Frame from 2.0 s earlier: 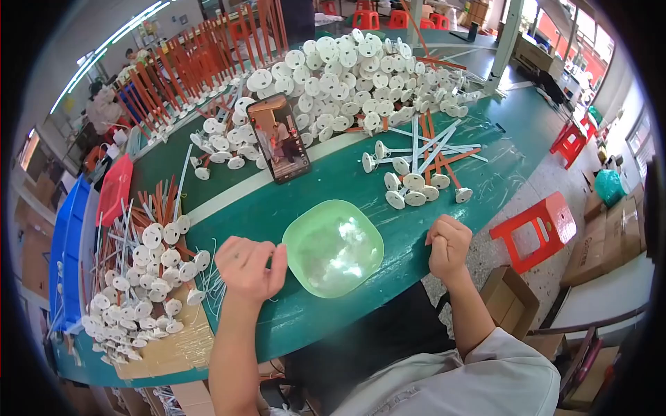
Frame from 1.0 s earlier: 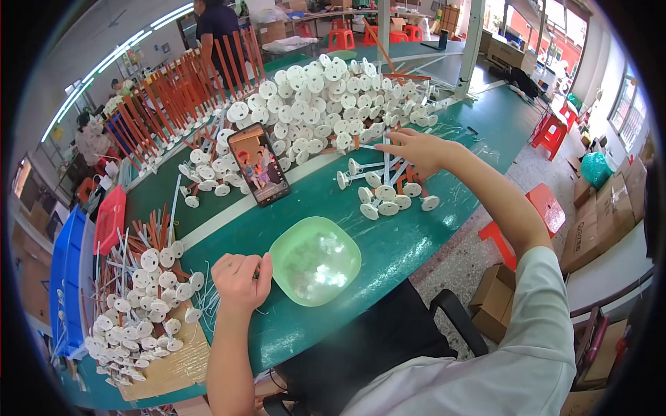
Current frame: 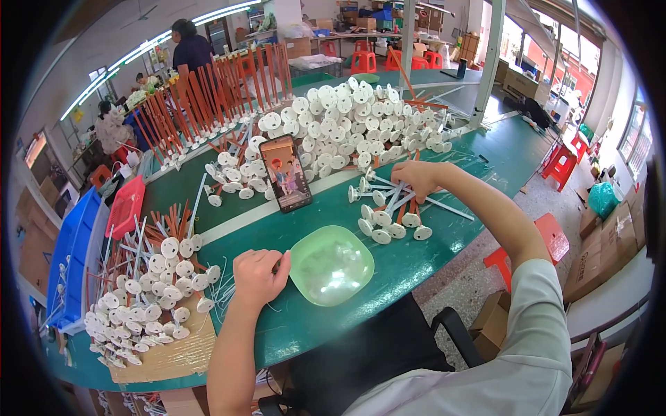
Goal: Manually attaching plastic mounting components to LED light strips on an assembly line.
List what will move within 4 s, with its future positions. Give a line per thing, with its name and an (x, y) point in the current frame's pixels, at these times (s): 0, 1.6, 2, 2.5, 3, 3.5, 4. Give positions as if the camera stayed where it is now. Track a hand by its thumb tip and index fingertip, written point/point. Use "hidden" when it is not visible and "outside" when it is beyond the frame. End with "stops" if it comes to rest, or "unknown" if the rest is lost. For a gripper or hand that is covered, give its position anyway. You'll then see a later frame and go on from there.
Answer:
LED strip with round white base: hidden (397, 186) (261, 205) (247, 220) (238, 217) (220, 267) (220, 269)
left hand: (286, 254)/(279, 264) (295, 266)/(294, 266) (289, 266)/(295, 244) (300, 287)/(295, 259) (302, 284)/(289, 242) (303, 277)/(286, 243) (302, 273)/(287, 243)
right hand: (421, 200)/(394, 181) (368, 251)/(366, 241) (300, 264)/(294, 253) (313, 275)/(305, 265) (317, 266)/(307, 257) (329, 288)/(321, 285) (320, 266)/(313, 264)

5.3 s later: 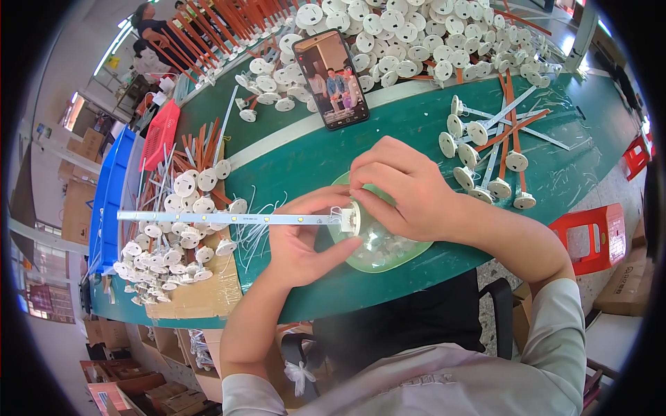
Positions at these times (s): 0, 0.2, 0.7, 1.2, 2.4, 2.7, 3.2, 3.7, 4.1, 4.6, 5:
LED strip with round white base: (237, 218) (228, 227) (224, 235) (231, 244) (254, 247) (256, 245) (249, 228) (146, 148) hidden hidden hidden
LED strip with round white base: hidden hidden hidden hidden hidden hidden hidden hidden hidden (513, 114) (289, 97)
left hand: (357, 249)/(351, 203) (356, 237)/(347, 199) (358, 236)/(350, 200) (352, 228)/(339, 193) (336, 253)/(313, 204) (343, 252)/(317, 210) (337, 259)/(318, 214) (191, 192)/(178, 156) (146, 198)/(139, 197) (317, 160)/(314, 164) (341, 206)/(354, 178)
right hand: (359, 188)/(357, 182) (361, 196)/(361, 189) (362, 196)/(358, 188) (362, 187)/(361, 182) (352, 227)/(349, 220) (355, 226)/(347, 217) (354, 237)/(350, 235) (389, 248)/(395, 239) (531, 225)/(533, 224) (475, 134)/(485, 129) (390, 197)/(364, 194)

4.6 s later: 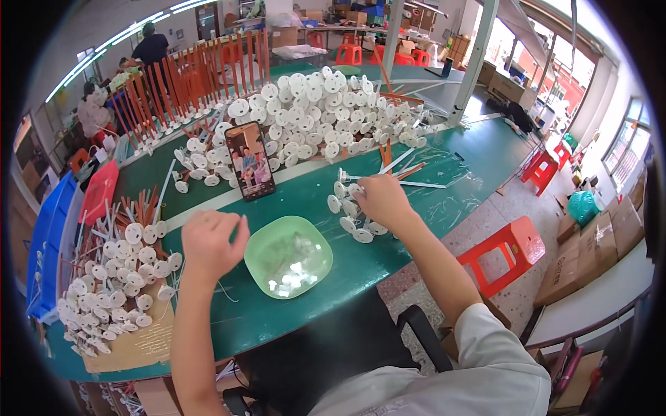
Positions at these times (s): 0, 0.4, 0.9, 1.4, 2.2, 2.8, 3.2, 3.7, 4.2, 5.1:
LED strip with round white base: (385, 172) (221, 170) (213, 174) (221, 189) (165, 191) (167, 192) (169, 194) (175, 195) (177, 195) (173, 215)
left hand: (235, 219)/(234, 221) (254, 246)/(262, 229) (251, 257)/(254, 233) unknown
right hand: (356, 193)/(364, 188) (286, 234)/(268, 228) (277, 246)/(254, 235) (270, 244)/(258, 236) (289, 280)/(278, 273) (276, 267)/(271, 263) (272, 252)/(264, 246) (270, 250)/(264, 250) (268, 242)/(263, 240) (266, 223)/(264, 215)

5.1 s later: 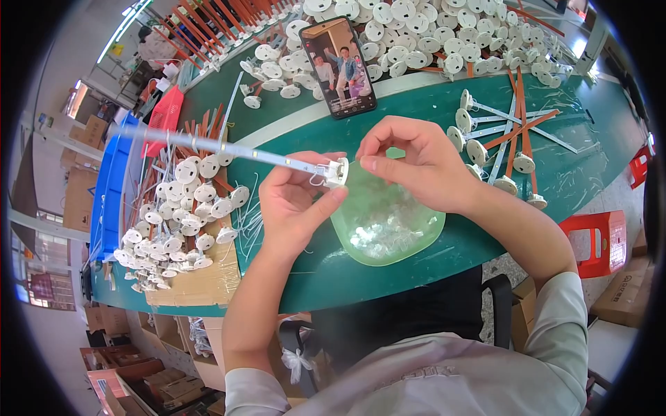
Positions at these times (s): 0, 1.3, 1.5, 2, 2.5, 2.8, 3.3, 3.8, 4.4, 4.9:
LED strip with round white base: (229, 149) (253, 218) (246, 209) (256, 225) (247, 194) (220, 182) (119, 154) hidden hidden hidden
LED strip with round white base: hidden hidden hidden hidden hidden hidden hidden hidden (492, 131) (309, 101)
left hand: (343, 193)/(325, 158) (345, 214)/(328, 162) (339, 224)/(327, 167) (352, 227)/(332, 177) (346, 221)/(333, 164) (332, 221)/(296, 135) (128, 177)/(115, 158) (290, 150)/(283, 148) (334, 181)/(328, 184) (331, 194)/(336, 151)
right hand: (365, 160)/(363, 148) (356, 201)/(347, 191) (361, 212)/(352, 206) (362, 208)/(362, 201) (361, 209)/(357, 199) (357, 217)/(349, 201) (456, 282)/(480, 268) (484, 164)/(493, 152) (479, 166)/(479, 155) (348, 190)/(328, 188)

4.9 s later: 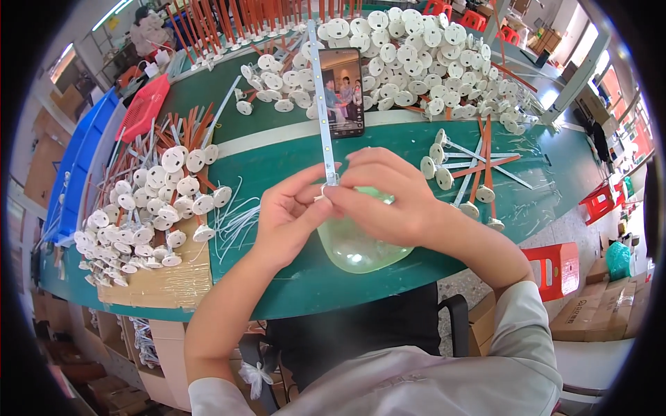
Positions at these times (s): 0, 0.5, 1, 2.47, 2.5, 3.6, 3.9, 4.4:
LED strip with round white base: (323, 114) (269, 128) (264, 156) (231, 198) (231, 199) (237, 202) (231, 196) (222, 190)
left hand: (325, 201)/(331, 164) (330, 238)/(337, 186) (328, 241)/(324, 197) (329, 216)/(321, 179) (331, 218)/(323, 180) (340, 248)/(342, 218) (342, 239)/(340, 207) (339, 243)/(341, 212)
right hand: (344, 198)/(334, 191) (355, 217)/(355, 210) (352, 215)/(349, 210) (348, 188)/(345, 188) (348, 188)/(345, 189) (346, 198)/(340, 189) (348, 195)/(346, 188) (354, 203)/(354, 198)

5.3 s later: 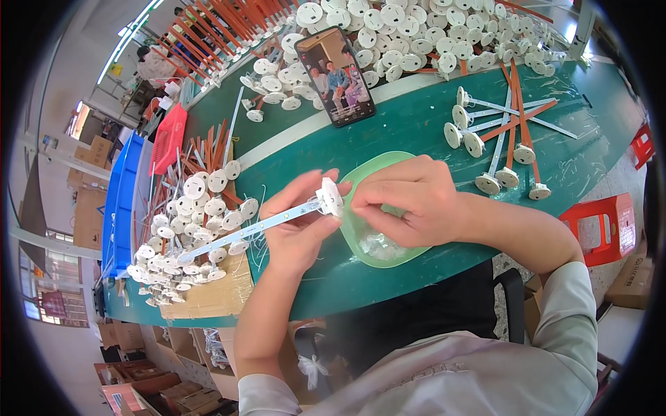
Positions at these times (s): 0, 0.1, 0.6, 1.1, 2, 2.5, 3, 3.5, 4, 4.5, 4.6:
LED strip with round white base: (258, 227) (258, 226) (254, 228) (254, 228) (132, 175) hidden hidden hidden hidden hidden hidden
LED strip with round white base: (518, 114) (518, 114) (518, 114) (518, 114) (519, 114) (417, 98) (395, 34) (251, 135) (271, 127) (287, 127) (277, 133)
left hand: (336, 224)/(315, 168) (336, 228)/(321, 171) (344, 229)/(333, 176) (351, 227)/(335, 177) (168, 181)/(154, 181) (370, 138)/(358, 118) (351, 204)/(343, 156) (337, 221)/(320, 152) (340, 227)/(327, 167) (339, 208)/(327, 166) (340, 204)/(327, 161)
right hand: (363, 203)/(360, 202) (362, 208)/(358, 207) (362, 208)/(359, 204) (360, 208)/(356, 204) (490, 105)/(487, 98) (419, 119)/(405, 108) (378, 171)/(361, 153) (367, 211)/(361, 196) (366, 212)/(362, 205) (368, 204)/(355, 191) (365, 205)/(353, 191)

